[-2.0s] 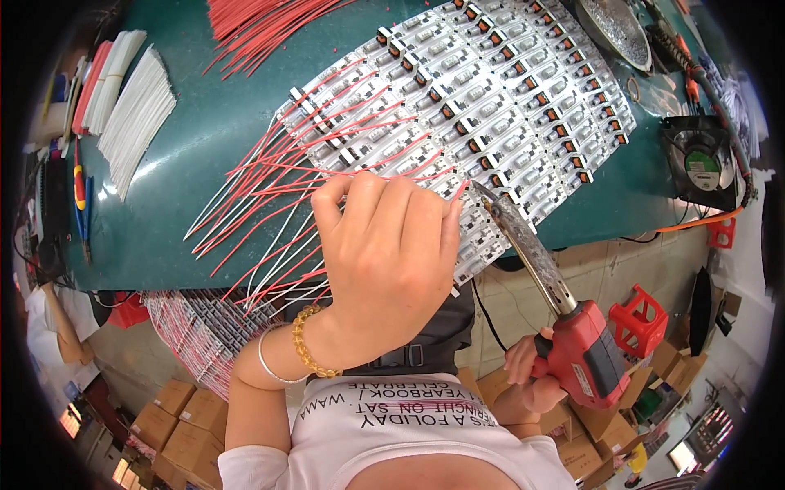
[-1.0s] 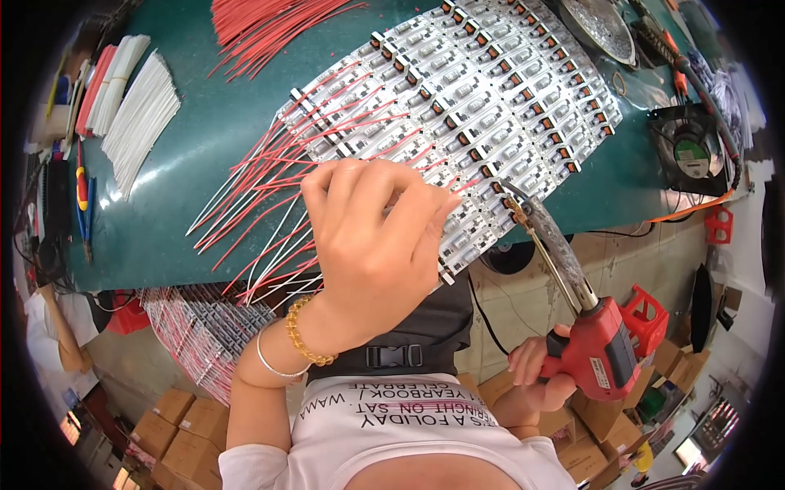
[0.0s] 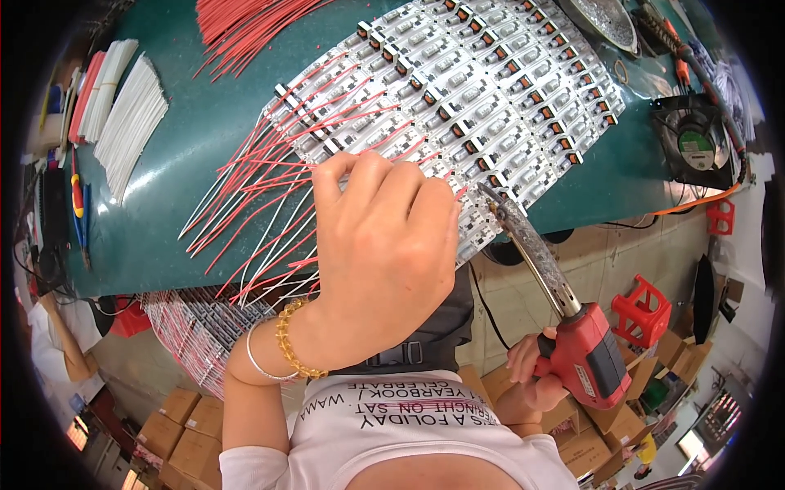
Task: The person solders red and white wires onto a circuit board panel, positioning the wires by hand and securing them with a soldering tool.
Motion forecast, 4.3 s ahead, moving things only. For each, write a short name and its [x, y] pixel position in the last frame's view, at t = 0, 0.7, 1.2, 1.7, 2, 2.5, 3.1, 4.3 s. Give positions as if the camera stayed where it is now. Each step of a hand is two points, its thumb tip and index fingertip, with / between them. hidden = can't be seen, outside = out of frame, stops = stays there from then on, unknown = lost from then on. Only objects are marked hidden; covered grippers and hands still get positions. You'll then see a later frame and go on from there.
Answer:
red soldering gun: [581, 344] [580, 344] [579, 344] [596, 350] [581, 346] [584, 349] [593, 351] [648, 294]
small bunch of red wires: [459, 196] [460, 195] [460, 194] [457, 192] [466, 210] [471, 211] [474, 211] hidden

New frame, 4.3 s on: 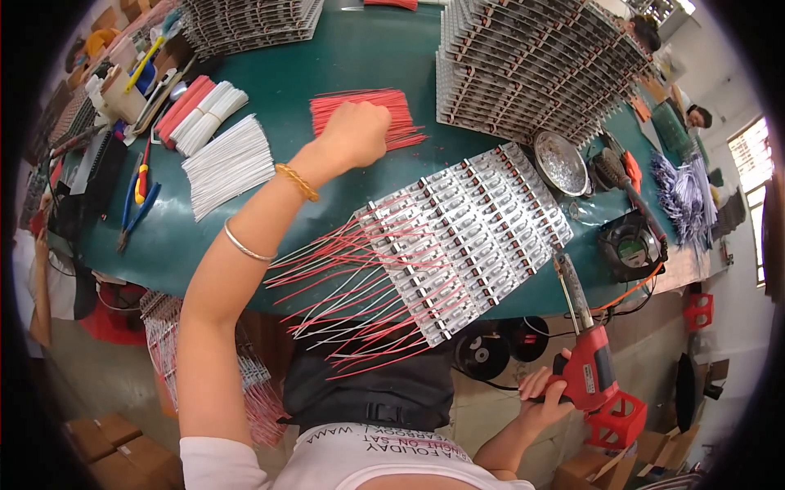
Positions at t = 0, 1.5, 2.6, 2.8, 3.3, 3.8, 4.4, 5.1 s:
red soldering gun: [590, 355] [532, 422] [540, 420] [535, 426] [546, 419] [564, 358] [570, 339] [529, 269]
single red wire: hidden [437, 331] [448, 332] [447, 333] [450, 332] [388, 371] [388, 371] hidden
small bunch of white wires: hidden hidden hidden hidden hidden hidden [292, 176] [389, 195]
left hand: [373, 135]/[374, 133] [435, 330]/[431, 332] [440, 330]/[448, 330] [444, 332]/[446, 330] [441, 330]/[447, 329] [255, 204]/[249, 187] [288, 177]/[283, 186] [384, 202]/[372, 205]
right hand: [559, 384]/[567, 347] [495, 450]/[504, 417] [517, 451]/[510, 409] [500, 458]/[505, 421] [519, 449]/[519, 400] [544, 388]/[540, 349] [539, 368]/[545, 323] [517, 307]/[506, 288]

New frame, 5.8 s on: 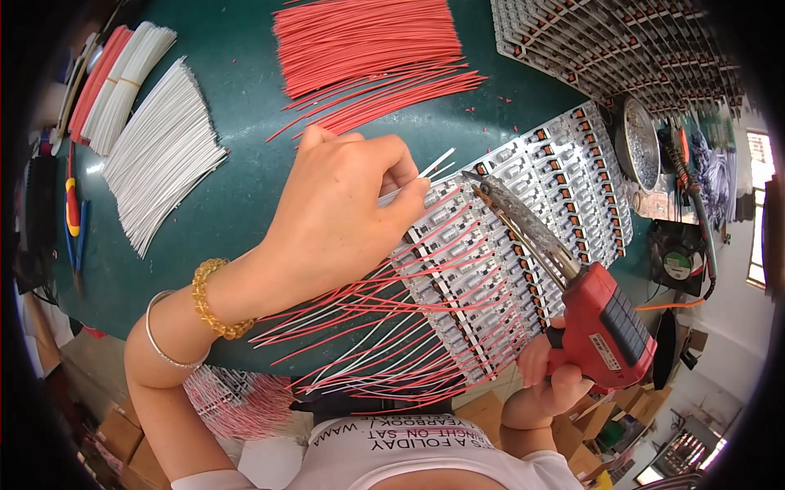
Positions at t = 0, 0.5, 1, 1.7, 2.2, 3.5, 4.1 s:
red soldering gun: [595, 310] [590, 315] [593, 321] [596, 330] [606, 336] [603, 345] [577, 340]
small bunch of white wires: [423, 178] [424, 177] [437, 199] [434, 206] [452, 228] [464, 253] [466, 235]
left hand: [419, 188]/[399, 194] [419, 188]/[399, 194] [426, 203]/[410, 204] [416, 215]/[406, 216] [433, 231]/[420, 232] [456, 241]/[442, 254] [451, 234]/[440, 245]

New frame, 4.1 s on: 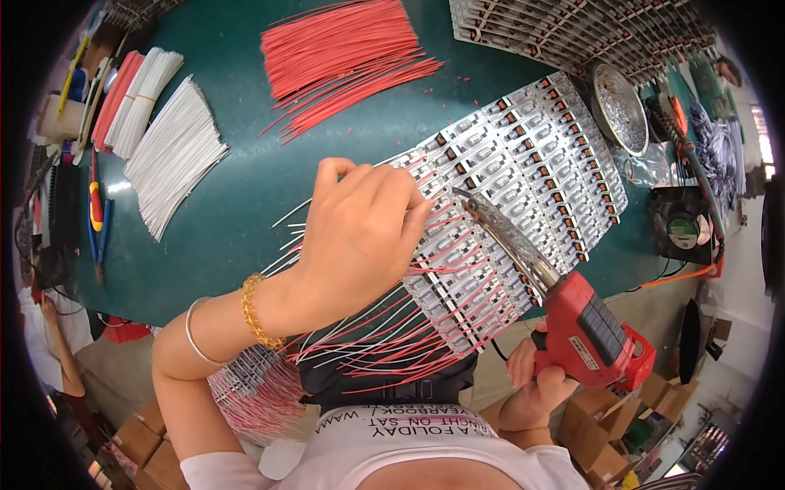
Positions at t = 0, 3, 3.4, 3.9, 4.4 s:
red soldering gun: [573, 314] [568, 334] [590, 337] [575, 340] [575, 343]
small bunch of white wires: [432, 202] [442, 220] [442, 220] [453, 238] [452, 239]
left hand: [419, 204]/[406, 212] [431, 228]/[418, 227] [429, 225]/[417, 228] [436, 241]/[427, 237] [436, 239]/[427, 236]
right hand: [554, 380]/[545, 318] [543, 388]/[538, 329] [560, 396]/[555, 328] [550, 400]/[543, 338] [539, 398]/[548, 339]

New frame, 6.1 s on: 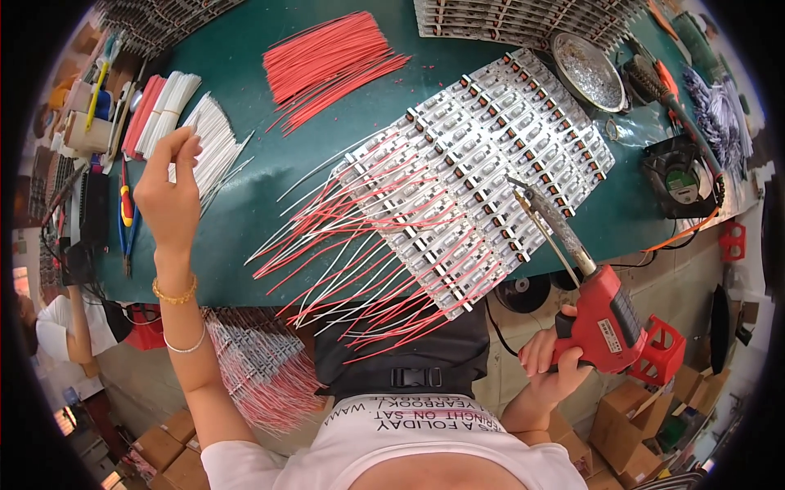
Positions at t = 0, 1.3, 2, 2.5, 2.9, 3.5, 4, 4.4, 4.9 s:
red soldering gun: [604, 305] [573, 313] [579, 315] [676, 182] [667, 274] [581, 326] [590, 329] [585, 337] [592, 340]
small bunch of white wires: [196, 149] [443, 199] [446, 196] [443, 204] [452, 221] [455, 215] [455, 215] [463, 229] [462, 228]
left hand: [192, 144]/[195, 136] [442, 205]/[430, 212] [442, 204]/[431, 209] [441, 205]/[427, 211] [436, 228]/[423, 231] [447, 220]/[434, 226] [447, 221]/[435, 225] [452, 234]/[442, 234] [452, 234]/[442, 234]
right hand: [580, 353]/[566, 302] [551, 373]/[541, 323] [545, 372]/[552, 315] [652, 199]/[651, 182] [639, 315]/[629, 256] [556, 377]/[551, 332] [558, 386]/[560, 325] [568, 391]/[551, 330] [559, 393]/[557, 329]

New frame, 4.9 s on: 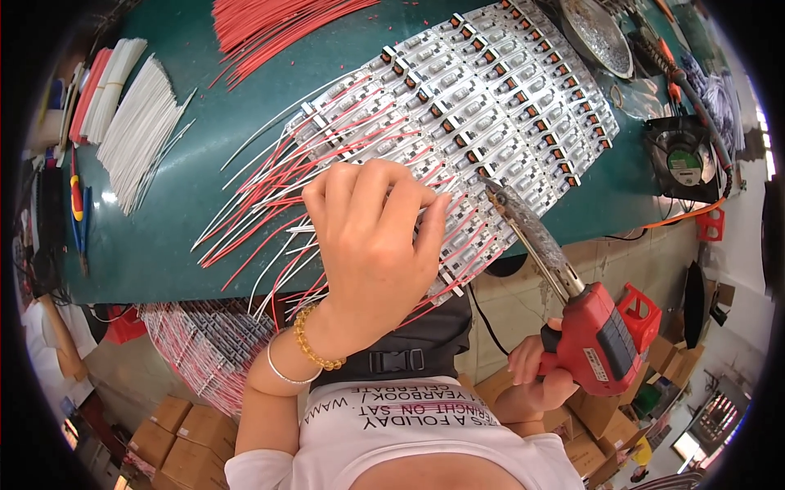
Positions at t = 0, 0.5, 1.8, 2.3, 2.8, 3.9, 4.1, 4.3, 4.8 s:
red soldering gun: [592, 326] [605, 326] [580, 337] [590, 350] [574, 350] [586, 358] [594, 359] [602, 346] [604, 317]
small bunch of white wires: [448, 196] [443, 203] [461, 217] [469, 229] [467, 229] [481, 244] [486, 237] hidden hidden
left hand: [435, 202]/[423, 204] [427, 213]/[421, 215] [444, 223]/[438, 231] [456, 233]/[451, 236] [450, 231]/[445, 230] [459, 248]/[457, 252] [463, 244]/[462, 248] [455, 256]/[456, 245] [178, 138]/[176, 129]
right hand: [559, 386]/[552, 310] [578, 382]/[561, 308] [548, 391]/[542, 320] [561, 402]/[555, 332] [531, 398]/[539, 339] [556, 407]/[546, 346] [562, 404]/[558, 336] [573, 393]/[563, 323] [585, 354]/[574, 304]

